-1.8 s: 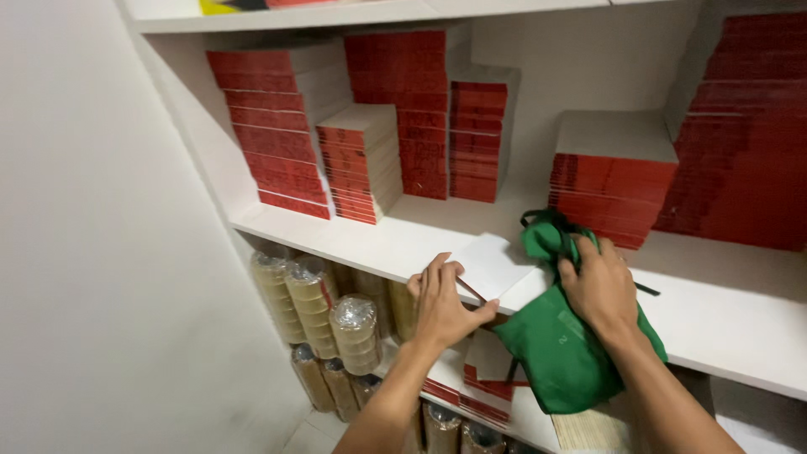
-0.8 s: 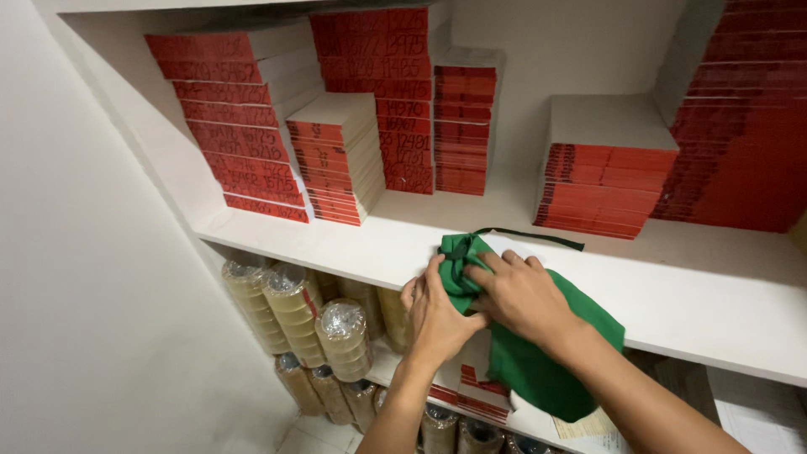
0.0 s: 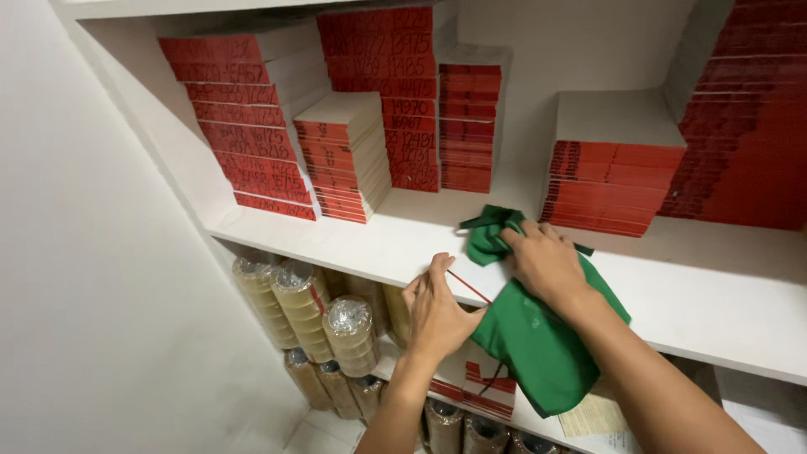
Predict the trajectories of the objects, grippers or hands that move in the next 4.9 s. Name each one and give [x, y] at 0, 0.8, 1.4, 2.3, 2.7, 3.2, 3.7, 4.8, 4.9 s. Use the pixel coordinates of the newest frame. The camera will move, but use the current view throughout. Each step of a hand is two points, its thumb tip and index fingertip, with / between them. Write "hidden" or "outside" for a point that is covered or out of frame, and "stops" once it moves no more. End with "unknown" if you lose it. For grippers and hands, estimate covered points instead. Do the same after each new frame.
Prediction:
green cloth bag with black straps: [540, 328] [551, 343] [547, 343] [565, 317] [564, 321] [566, 319] [519, 333] [519, 329] [525, 321]
white booklet with red spine and printed text: [479, 277] [479, 297] [484, 297] [486, 269] [484, 280] [477, 277] [467, 283] stops
left hand: [491, 309]/[450, 254] [502, 313]/[454, 258] [496, 311]/[454, 258] [436, 254]/[444, 254] [431, 267]/[430, 277] [484, 324]/[420, 260] [484, 315]/[419, 261] [484, 318]/[440, 276] [485, 316]/[445, 277]
right hand: [512, 261]/[509, 243] [504, 298]/[494, 272] [497, 290]/[486, 270] [568, 235]/[574, 225] [564, 240]/[568, 226] [550, 250]/[548, 222] [490, 263]/[485, 250] [482, 272]/[473, 245] [494, 264]/[484, 234]

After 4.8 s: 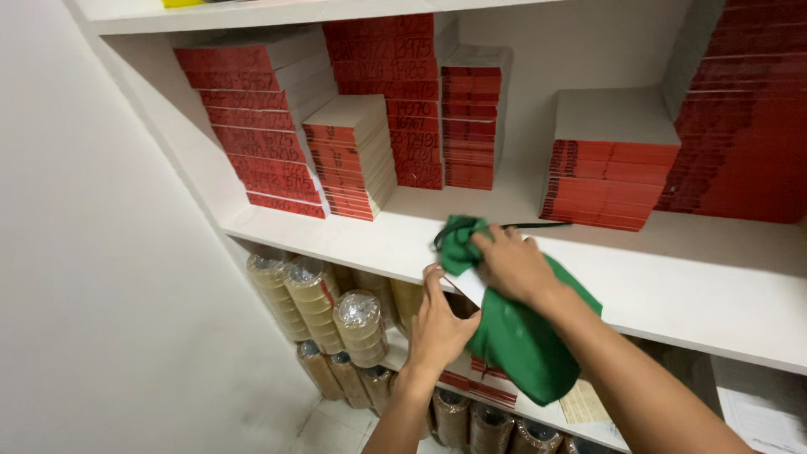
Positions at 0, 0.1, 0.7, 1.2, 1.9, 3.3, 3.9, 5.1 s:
green cloth bag with black straps: [520, 322] [526, 314] [567, 313] [566, 316] [550, 295] [550, 298] [552, 296] [571, 313]
white booklet with red spine and printed text: [469, 282] [471, 277] [471, 242] [403, 240] [341, 112] [345, 102] [342, 108] [342, 108]
left hand: [485, 311]/[444, 271] [486, 310]/[448, 273] [435, 260]/[433, 258] [375, 240]/[389, 243] [298, 116]/[306, 111] [359, 115]/[352, 115] [354, 118]/[307, 114] [404, 294]/[399, 280]
right hand: [484, 268]/[475, 241] [496, 260]/[486, 230] [555, 244]/[559, 224] [550, 252]/[554, 229] [539, 256]/[545, 234] [547, 257]/[549, 230] [544, 258]/[549, 233] [548, 252]/[564, 230]

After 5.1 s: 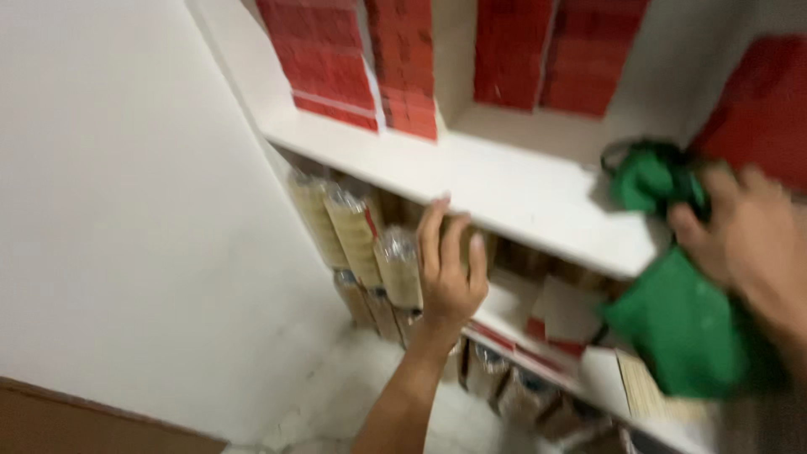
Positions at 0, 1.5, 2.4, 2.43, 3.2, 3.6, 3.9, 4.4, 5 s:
green cloth bag with black straps: [687, 296] [705, 301] [680, 302] [676, 301] [643, 315] [627, 285] [636, 319] [679, 300] [698, 311]
white booklet with red spine and green picture cover: [502, 306] [500, 306] [570, 239] [575, 234] [568, 221] [564, 215] [577, 219] [601, 227] [581, 196]
left hand: [474, 237]/[468, 217] [509, 344]/[478, 298] [572, 301]/[521, 214] [582, 295]/[529, 208] [586, 263]/[533, 178] [570, 251]/[531, 184] [575, 259]/[531, 187] [605, 287]/[551, 219] [555, 205]/[550, 206]
right hand: [675, 211]/[706, 184] [689, 198]/[713, 172] [712, 206]/[732, 172] [712, 205]/[732, 171] [584, 236]/[570, 216] [623, 203]/[624, 180] [586, 242]/[569, 218] [696, 210]/[703, 183] [732, 217]/[743, 191]

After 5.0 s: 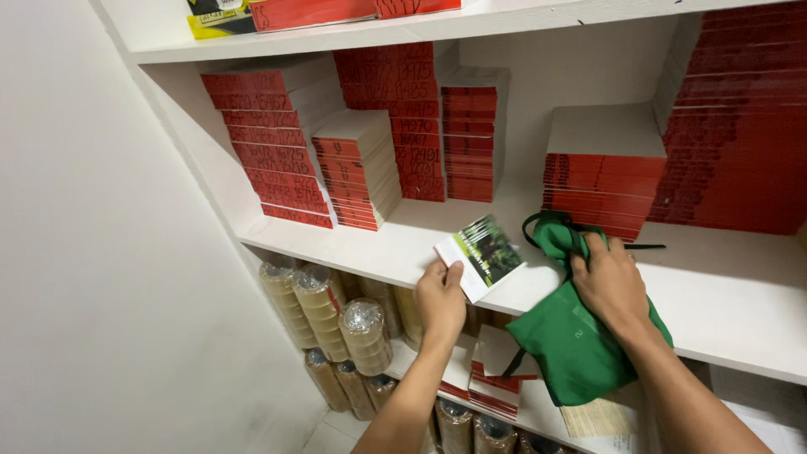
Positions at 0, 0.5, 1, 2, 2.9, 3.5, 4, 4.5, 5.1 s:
green cloth bag with black straps: [577, 328] [578, 326] [518, 333] [534, 330] [556, 317] [553, 320] [552, 314] [546, 304] [547, 300]
white booklet with red spine and green picture cover: [479, 257] [473, 269] [466, 290] [465, 273] [473, 267] [457, 241] [360, 134] [348, 125] [351, 119]
left hand: [460, 265]/[459, 266] [487, 300]/[426, 256] [478, 310]/[430, 260] [477, 311]/[434, 267] [473, 313]/[455, 280] [428, 258]/[427, 251] [333, 148]/[339, 147] [331, 150]/[333, 142] [338, 130]/[331, 135]
right hand: [577, 258]/[583, 240] [576, 261]/[576, 236] [478, 276]/[463, 266] [506, 266]/[496, 263] [538, 258]/[539, 240] [536, 257]/[540, 235] stops

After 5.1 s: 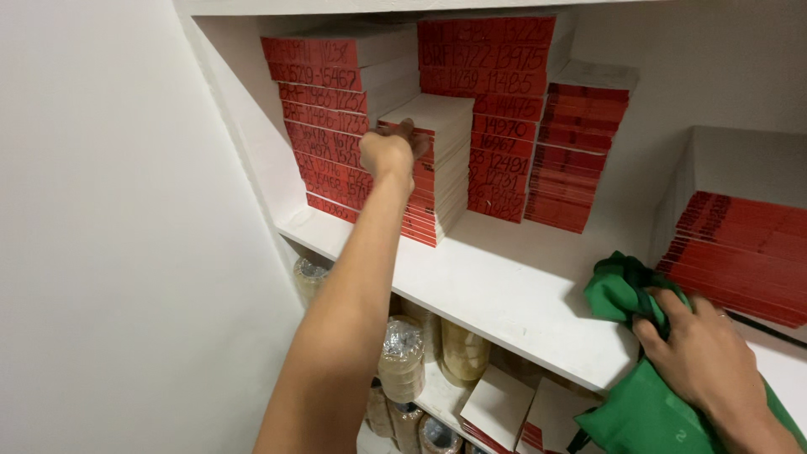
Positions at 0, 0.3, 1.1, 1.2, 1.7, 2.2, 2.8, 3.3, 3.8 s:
green cloth bag with black straps: [653, 385] [652, 386] [649, 383] [649, 383] [652, 386] [673, 403] [680, 408] [671, 400] [661, 402]
white booklet with red spine and green picture cover: [497, 405] [497, 405] [497, 405] [497, 405] [497, 405] [497, 405] [498, 405] [480, 440] [516, 357]
left hand: [409, 124]/[399, 129] [444, 127]/[393, 122] [437, 131]/[386, 126] [440, 131]/[387, 122] [440, 141]/[394, 129] [496, 435]/[498, 415] [515, 451]/[483, 412] outside/[439, 419] [518, 396]/[454, 364]
right hand: [641, 320]/[654, 292] [641, 320]/[651, 291] [640, 322]/[656, 292] [638, 322]/[653, 294] [641, 323]/[657, 295] [645, 320]/[665, 295] [651, 313]/[664, 278] [649, 310]/[674, 291] [657, 315]/[674, 289]

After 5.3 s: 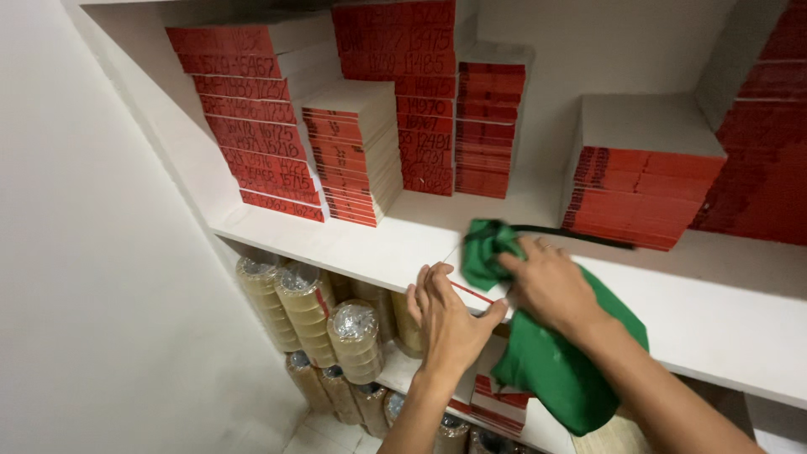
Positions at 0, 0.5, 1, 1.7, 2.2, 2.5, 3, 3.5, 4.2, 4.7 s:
green cloth bag with black straps: [555, 347] [536, 319] [585, 340] [589, 340] [581, 347] [528, 344] [503, 345] [501, 347] [511, 367] [535, 325]
white booklet with red spine and green picture cover: [474, 276] [480, 271] [494, 295] [462, 255] [454, 271] [432, 282] [443, 283] [445, 295] [464, 262] [462, 275]
left hand: [502, 310]/[450, 270] [499, 303]/[443, 275] [523, 364]/[499, 308] [434, 266]/[435, 264] [432, 294]/[415, 289] [472, 317]/[406, 268] [461, 317]/[412, 269] [457, 321]/[410, 272] [454, 321]/[408, 273] [477, 327]/[429, 283]
right hand: [518, 285]/[499, 265] [522, 253]/[507, 236] [564, 262]/[560, 235] [570, 265]/[569, 239] [560, 268]/[556, 238] [495, 284]/[468, 263] [483, 270]/[476, 262] [466, 279]/[437, 266] [460, 312]/[445, 299] [513, 266]/[511, 243]

